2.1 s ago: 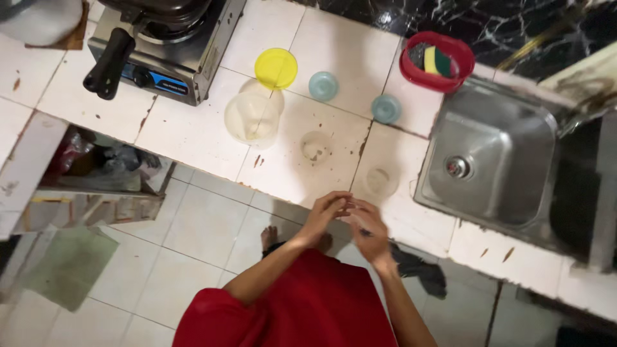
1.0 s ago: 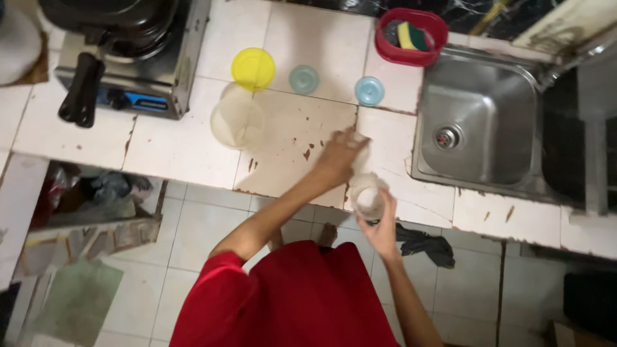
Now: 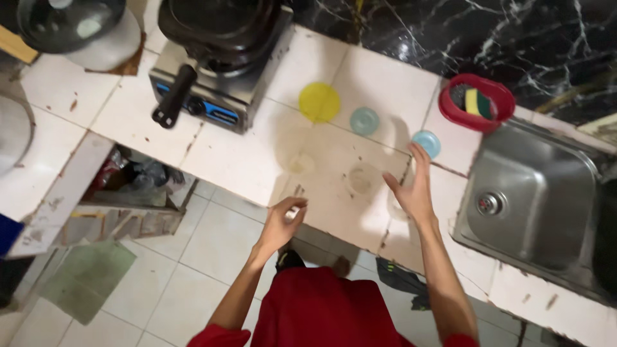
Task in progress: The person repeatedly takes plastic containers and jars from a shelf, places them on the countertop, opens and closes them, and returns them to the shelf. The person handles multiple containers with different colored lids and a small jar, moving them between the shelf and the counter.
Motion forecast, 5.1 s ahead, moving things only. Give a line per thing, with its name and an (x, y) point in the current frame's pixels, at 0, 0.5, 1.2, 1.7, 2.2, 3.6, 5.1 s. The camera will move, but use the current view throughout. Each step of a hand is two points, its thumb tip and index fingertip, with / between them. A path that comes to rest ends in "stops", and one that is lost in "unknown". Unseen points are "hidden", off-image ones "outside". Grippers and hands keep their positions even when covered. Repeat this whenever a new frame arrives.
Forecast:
large yellow lid: (319, 102) (327, 101) (314, 132) (303, 127) (316, 145) (282, 146) (347, 136)
large clear plastic container: (299, 154) (299, 154) (299, 154) (299, 154) (298, 152) (279, 160) (358, 138)
left hand: (304, 210)/(305, 200) (262, 175)/(265, 169) (289, 131)/(295, 115) (278, 135)/(288, 121) (306, 176)/(308, 131) (294, 183)/(288, 137) (407, 170)/(412, 154)
right hand: (385, 176)/(410, 147) (341, 123)/(336, 119) (346, 128)/(336, 123) (294, 160)/(296, 107) (314, 180)/(304, 134) (279, 169)/(276, 137) (423, 129)/(423, 115)

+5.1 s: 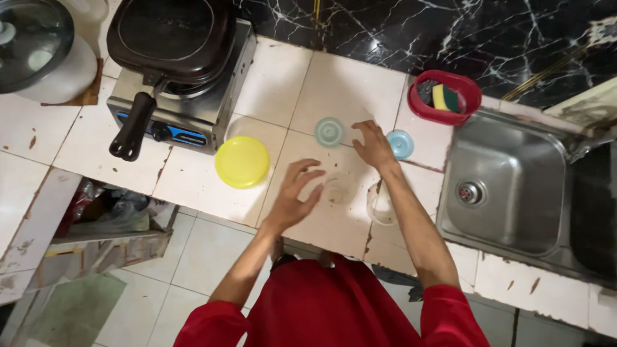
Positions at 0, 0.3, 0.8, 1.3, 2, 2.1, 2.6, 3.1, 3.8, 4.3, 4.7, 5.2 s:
tall clear plastic cup: (337, 189) (337, 189) (337, 189) (341, 216) (329, 186) (320, 181) (296, 176) stops
short clear plastic cup: (383, 207) (383, 207) (383, 207) (383, 207) (383, 207) (383, 207) (383, 207) (383, 207) (420, 201) (443, 213) (443, 227) (406, 216)
small light blue lid: (330, 131) (330, 131) (366, 138) (363, 192) (331, 176) (320, 173) (294, 170) stops
small light blue lid: (399, 145) (399, 145) (399, 145) (399, 145) (399, 145) (399, 145) (399, 145) (369, 136) (403, 191) (420, 201) (432, 220) (405, 210)
left hand: (322, 188)/(324, 173) (331, 201)/(330, 182) (333, 209)/(316, 163) (347, 213)/(351, 196) (301, 216)/(294, 196) (300, 220)/(297, 205) (355, 144)/(361, 124) (377, 146)/(392, 125) (437, 215)/(425, 179) (457, 229)/(445, 183) (446, 252)/(462, 205) (403, 233)/(418, 193)
right hand: (355, 142)/(355, 127) (337, 140)/(351, 114) (369, 145)/(360, 132) (363, 211)/(352, 176) (317, 189)/(322, 160) (307, 186)/(313, 155) (325, 204)/(351, 161) (371, 221)/(395, 177) (416, 217)/(443, 183) (431, 224)/(462, 203) (467, 227)/(438, 194) (427, 205)/(433, 187)

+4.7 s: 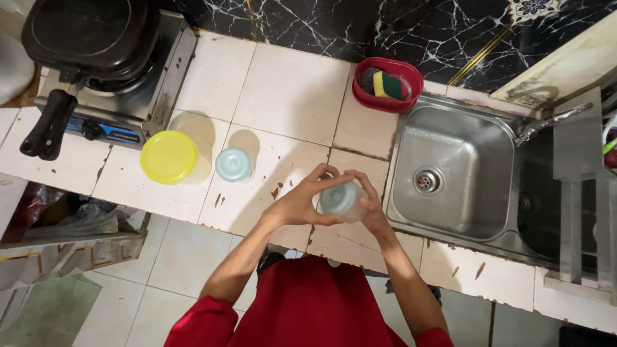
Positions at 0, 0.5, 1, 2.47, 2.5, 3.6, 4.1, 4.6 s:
large yellow lid: (169, 157) (169, 157) (169, 157) outside outside outside hidden hidden
large clear plastic container: (184, 164) (184, 164) (184, 164) outside outside outside outside outside
tall clear plastic cup: (239, 170) (239, 170) (239, 170) outside outside outside outside outside
short clear plastic cup: (350, 203) (320, 197) (272, 212) stops
small light blue lid: (233, 164) (233, 164) (233, 164) outside outside outside outside hidden
small light blue lid: (337, 197) (320, 192) (272, 208) stops
left hand: (339, 224)/(352, 178) (323, 214)/(334, 173) (183, 183)/(164, 156) outside outside outside outside outside
right hand: (363, 200)/(347, 173) (343, 185)/(349, 168) (258, 178)/(265, 159) outside outside outside outside unknown

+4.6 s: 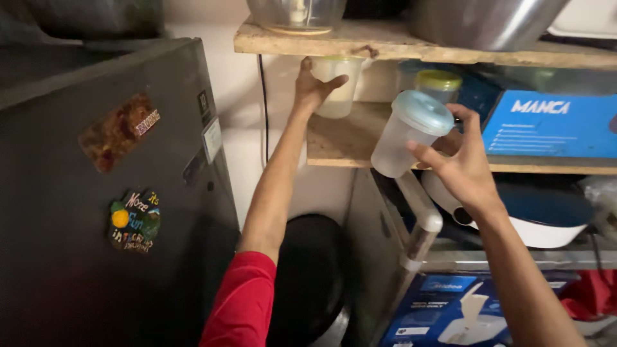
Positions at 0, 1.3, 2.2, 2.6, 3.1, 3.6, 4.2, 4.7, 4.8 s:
large yellow lid: (337, 58) (325, 80) stops
large clear plastic container: (336, 87) (318, 89) stops
tall clear plastic cup: (402, 145) (332, 106) hidden hidden hidden hidden hidden hidden hidden
small light blue lid: (423, 112) (334, 78) hidden hidden hidden hidden hidden hidden hidden
left hand: (347, 77)/(306, 54) (274, 160)/(253, 127) unknown
right hand: (410, 144)/(444, 110) (338, 110)/(368, 63) outside unknown

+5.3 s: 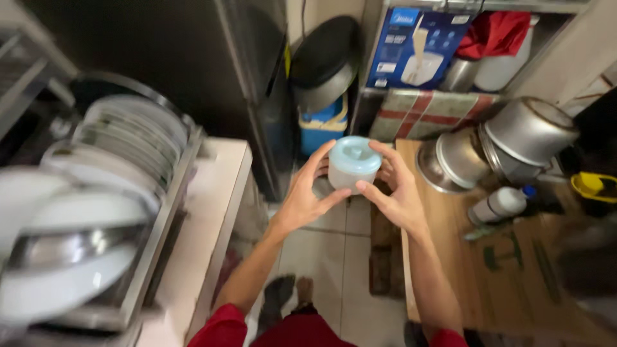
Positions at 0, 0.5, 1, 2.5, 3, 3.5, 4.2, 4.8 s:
short clear plastic cup: (353, 174) (373, 15) outside outside stops
small light blue lid: (355, 153) outside outside outside stops
small glass jar with black lid: outside outside outside outside outside outside (208, 299) outside
left hand: (350, 193)/(332, 140) (371, 39)/outside outside outside outside (321, 39)/(284, 15) outside outside
right hand: (358, 182)/(371, 143) (383, 43)/(398, 1) outside outside outside (357, 23)/outside (236, 277)/(201, 276) outside

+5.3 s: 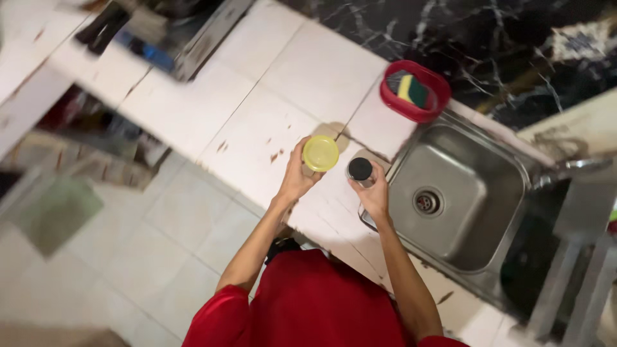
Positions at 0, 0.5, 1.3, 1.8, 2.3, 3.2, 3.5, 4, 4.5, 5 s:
plastic jar with yellow lid: (319, 156) (323, 139) (328, 145) stops
small glass jar with black lid: (361, 172) (367, 155) (362, 162) stops
left hand: (324, 171)/(308, 137) (322, 171)/(306, 123) (455, 318)/(474, 318) outside outside unknown
right hand: (350, 180)/(369, 161) (351, 186)/(382, 170) outside outside outside unknown

